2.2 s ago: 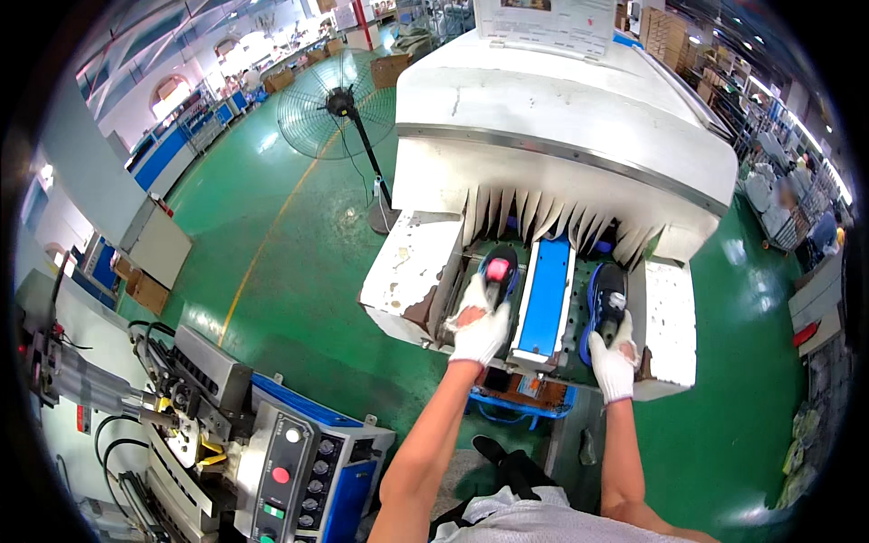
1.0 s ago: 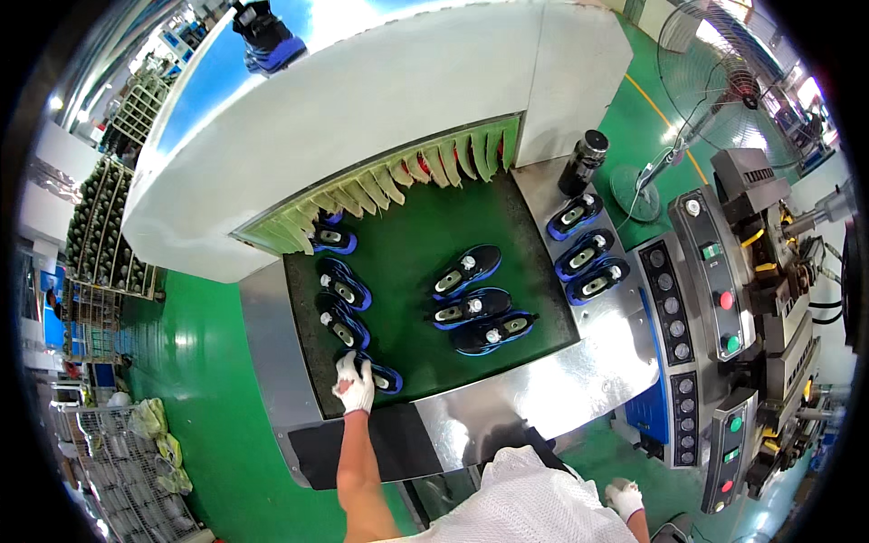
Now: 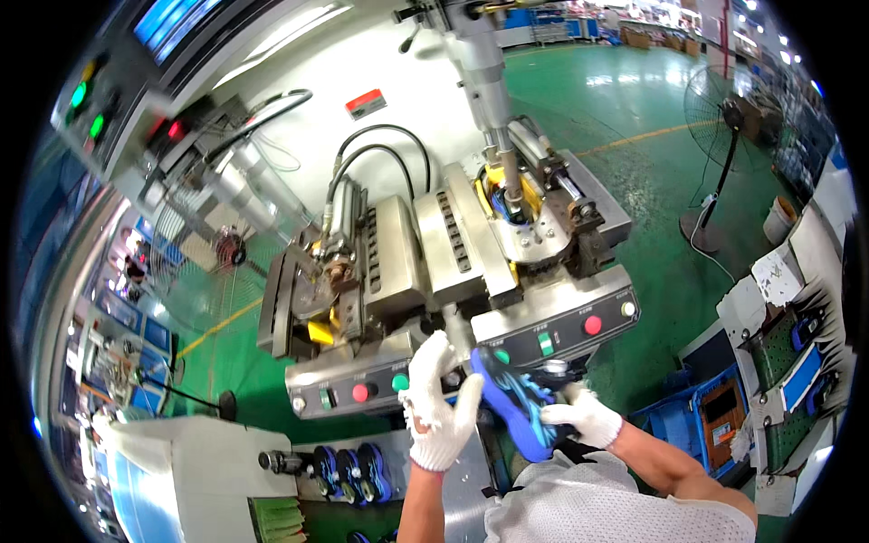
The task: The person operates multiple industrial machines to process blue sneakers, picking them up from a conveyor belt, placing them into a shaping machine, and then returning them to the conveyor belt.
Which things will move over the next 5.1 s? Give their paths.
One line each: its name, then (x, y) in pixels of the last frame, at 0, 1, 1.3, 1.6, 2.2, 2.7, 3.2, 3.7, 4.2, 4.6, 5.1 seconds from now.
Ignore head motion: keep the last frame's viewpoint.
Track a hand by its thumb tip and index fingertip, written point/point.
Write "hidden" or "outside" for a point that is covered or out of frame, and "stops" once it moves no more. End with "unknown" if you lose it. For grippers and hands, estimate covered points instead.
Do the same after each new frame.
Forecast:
black and blue sneaker: (516, 402) (613, 288) (506, 227) (502, 230) hidden hidden (495, 185) stops
black and blue sneaker: (505, 201) (507, 214) (493, 309) (447, 473) (437, 476) (435, 486) stops
black and blue sneaker: outside outside outside outside outside outside (391, 506) (451, 376) (435, 379) (436, 387) (429, 377)
left hand: (467, 380)/(441, 341) (496, 218)/(489, 231) (479, 354)/(466, 331) (455, 502)/(435, 499) (464, 484)/(437, 484) outside (406, 501)/(396, 491) (376, 416)/(363, 405) (407, 449)/(395, 441) (410, 451)/(400, 444) (360, 408)/(337, 389)
right hand: (544, 417)/(533, 392) (619, 329)/(625, 314) (511, 219)/(514, 221) (497, 228)/(508, 229) (522, 356)/(495, 335) (498, 467)/(482, 443) (415, 514)/(402, 501) (477, 378)/(460, 370) (460, 376)/(444, 375) (463, 388)/(454, 380) (456, 383)/(445, 377)

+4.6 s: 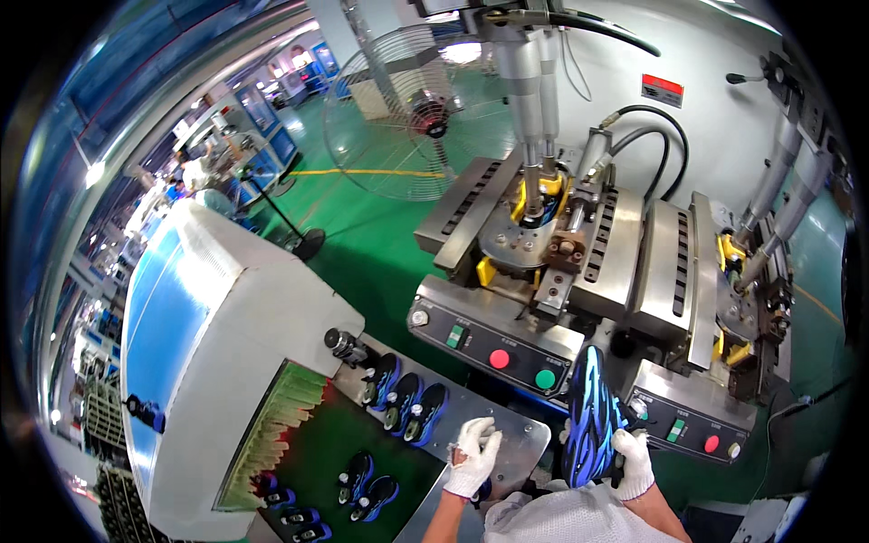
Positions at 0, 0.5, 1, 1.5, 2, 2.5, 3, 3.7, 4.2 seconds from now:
black and blue sneaker: (474, 467) (474, 467) (474, 467) (474, 467) (474, 467) (474, 467) (474, 467) (458, 469) (553, 520)
black and blue sneaker: (592, 417) (606, 411) (627, 393) (627, 358) (557, 229) (552, 233) (555, 223) (500, 246) hidden
black and blue sneaker: (540, 210) (540, 210) (540, 210) (530, 212) (426, 413) (436, 483) (435, 491) (412, 506) (530, 494)
left hand: (496, 436)/(492, 422) (499, 376)/(494, 346) (534, 249)/(522, 225) (528, 207)/(508, 191) (425, 438)/(411, 427) (451, 512)/(423, 512) (461, 502)/(435, 501) (448, 513)/(434, 516) (519, 510)/(498, 494)
right hand: (616, 437)/(604, 416) (621, 433)/(608, 415) (634, 427)/(629, 412) (634, 386)/(632, 368) (549, 218)/(554, 214) (548, 224)/(552, 224) (539, 215)/(551, 209) (470, 470)/(489, 447) (547, 518)/(568, 511)

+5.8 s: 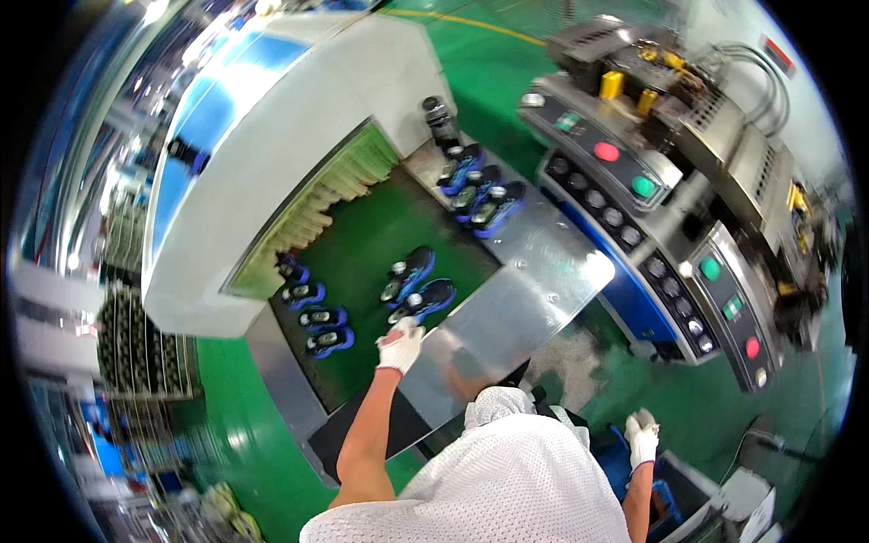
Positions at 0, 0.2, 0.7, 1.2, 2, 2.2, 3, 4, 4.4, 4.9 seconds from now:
black and blue sneaker: hidden hidden hidden (807, 208) (771, 234) (792, 233) (552, 277) (549, 287) stops
black and blue sneaker: (424, 301) (424, 301) (436, 276) (605, 290) (742, 387) (777, 341) (777, 227) (795, 213) (803, 206) (803, 206)
black and blue sneaker: (407, 276) (407, 276) (407, 276) (407, 276) (407, 276) (407, 276) (407, 276) (461, 278) (616, 275) (696, 230)
left hand: (422, 333)/(416, 327) (383, 355)/(368, 344) (433, 292)/(420, 274) (637, 238)/(638, 224) (762, 233)/(753, 219) (774, 226)/(766, 215) (553, 303)/(531, 287) (460, 284)/(448, 269) (589, 207)/(586, 184) (604, 216)/(598, 199)
right hand: (631, 421)/(642, 411) (620, 421)/(632, 413) (573, 335)/(583, 319) (629, 323)/(614, 302) (714, 404)/(721, 402) (758, 359)/(757, 360) (773, 223)/(778, 227) (588, 303)/(596, 291) (640, 260)/(611, 241) (723, 252)/(698, 228)

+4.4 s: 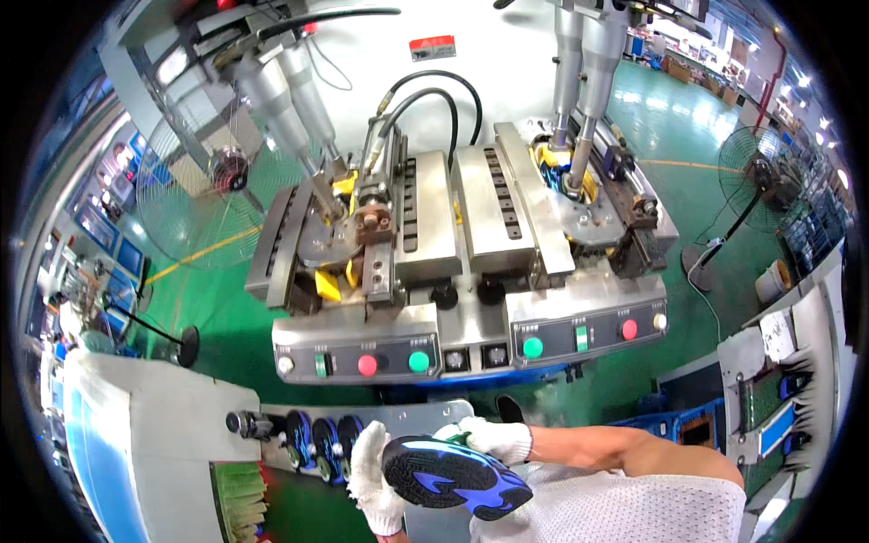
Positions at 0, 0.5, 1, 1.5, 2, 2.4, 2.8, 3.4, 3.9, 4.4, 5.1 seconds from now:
black and blue sneaker: hidden (342, 212) (342, 212) (342, 212) (342, 212) (342, 212) (355, 228) (283, 385) (376, 489) (382, 502) (367, 531)
black and blue sneaker: (455, 476) (481, 360) (477, 361) (470, 352) (464, 347) (476, 340) (505, 336) (327, 261) (380, 222) (372, 215) (352, 217)
left hand: (386, 462)/(368, 436) (409, 417)/(393, 405) (445, 469)/(414, 466) (452, 465)/(430, 457) (389, 421)/(366, 410) (356, 264)/(337, 247) (359, 235)/(337, 221) (327, 425)/(289, 414) (428, 513)/(398, 521) (437, 504)/(420, 513) (437, 504)/(419, 509)
right hand: (460, 453)/(427, 455) (519, 356)/(483, 349) (523, 365)/(467, 370) (511, 348)/(470, 352) (495, 358)/(469, 353) (502, 369)/(510, 376) (526, 367)/(525, 361) (335, 247)/(336, 242) (365, 224)/(371, 216) (342, 228)/(348, 218) (440, 465)/(448, 433)

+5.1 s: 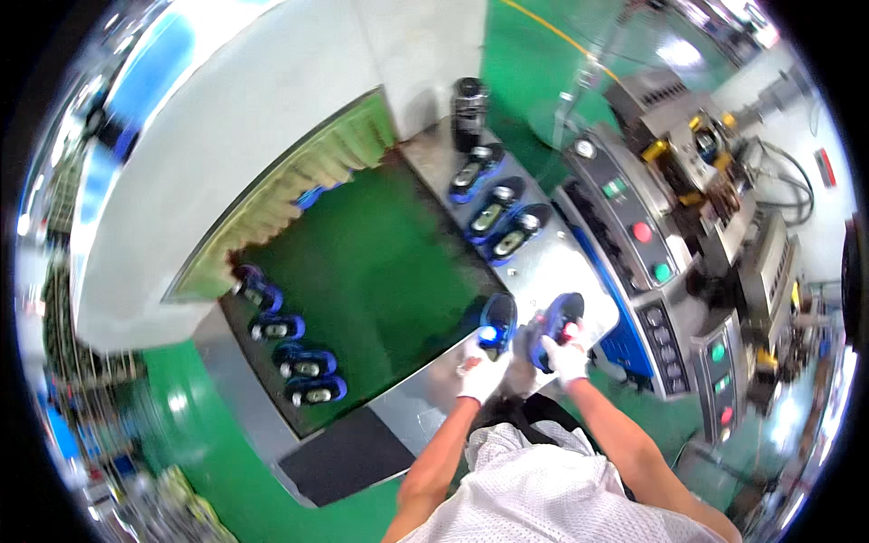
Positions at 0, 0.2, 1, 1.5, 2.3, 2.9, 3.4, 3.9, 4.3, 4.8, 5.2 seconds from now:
black and blue sneaker: (558, 329) (561, 324) outside outside hidden hidden outside stops
black and blue sneaker: (494, 330) (498, 323) outside outside hidden hidden outside stops
black and blue sneaker: (786, 302) (786, 302) (786, 302) (786, 302) (786, 302) (786, 302) (786, 302) (759, 303) (772, 311) (613, 354) (489, 328)
black and blue sneaker: (316, 392) (316, 392) (316, 392) (316, 392) (316, 392) (363, 375) (697, 368) (743, 444) (757, 411) (755, 293) (794, 299)
left hand: (506, 356)/(477, 340) (494, 342)/(461, 324) (655, 541)/(674, 524) outside (320, 409)/(286, 410) (369, 377)/(356, 375) (716, 354)/(746, 323) (756, 311)/(754, 283) (769, 305)/(768, 279) (589, 369)/(584, 333) (500, 341)/(479, 327)
right hand: (551, 332)/(576, 318) (547, 332)/(563, 334) outside outside (595, 452)/(602, 447) (543, 380)/(551, 354) (673, 384)/(678, 365) (714, 461)/(708, 442) (724, 427)/(723, 424) (741, 283)/(742, 292) (748, 297)/(762, 294)

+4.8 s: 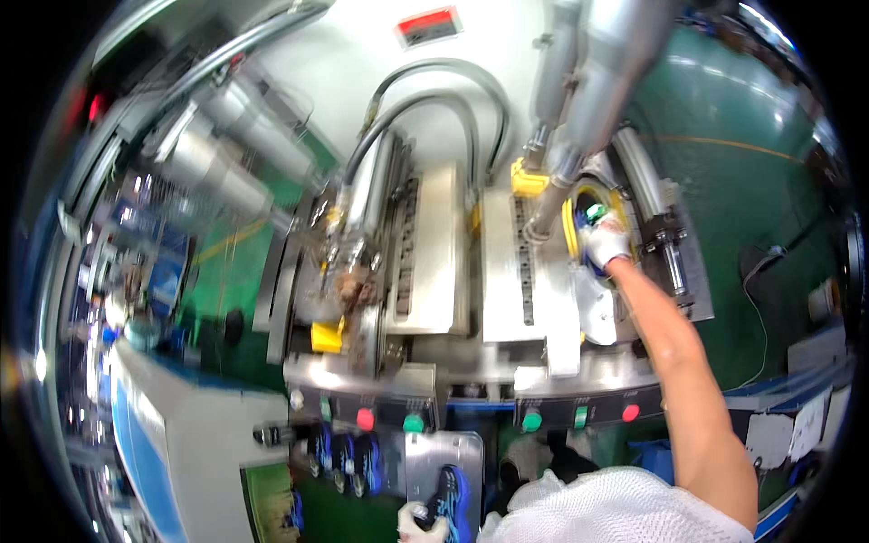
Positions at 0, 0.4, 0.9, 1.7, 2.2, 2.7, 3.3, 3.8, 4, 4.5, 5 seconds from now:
black and blue sneaker: (449, 504) (415, 509) (428, 515) (428, 515) (428, 515) (426, 507) stops
black and blue sneaker: hidden hidden hidden hidden hidden (340, 255) (340, 255) (340, 255) (340, 255) (375, 244) (288, 434)
black and blue sneaker: (592, 231) (611, 202) (611, 202) (611, 202) (611, 202) (611, 202) (611, 202) (611, 202) (611, 202) (611, 202) hidden
black and blue sneaker: outside outside outside (379, 498) (526, 433) (477, 430) (449, 442) (479, 402) (487, 405) (525, 406) (332, 280)
left hand: (444, 522)/(418, 506) (435, 506)/(417, 508) outside (385, 522)/(371, 518) (371, 480)/(359, 475) (430, 503)/(411, 502) (432, 502)/(413, 500) (350, 404)/(338, 389) (363, 312)/(351, 288) (382, 241)/(360, 234) (324, 442)/(297, 430)
right hand: (583, 227)/(598, 223) (583, 258)/(596, 226) (554, 410)/(548, 378) (398, 529)/(381, 502) (539, 471)/(518, 432) (488, 463)/(479, 444) (471, 464)/(462, 432) (487, 439)/(483, 419) (495, 446)/(490, 420) (518, 444)/(521, 418) (349, 260)/(353, 251)

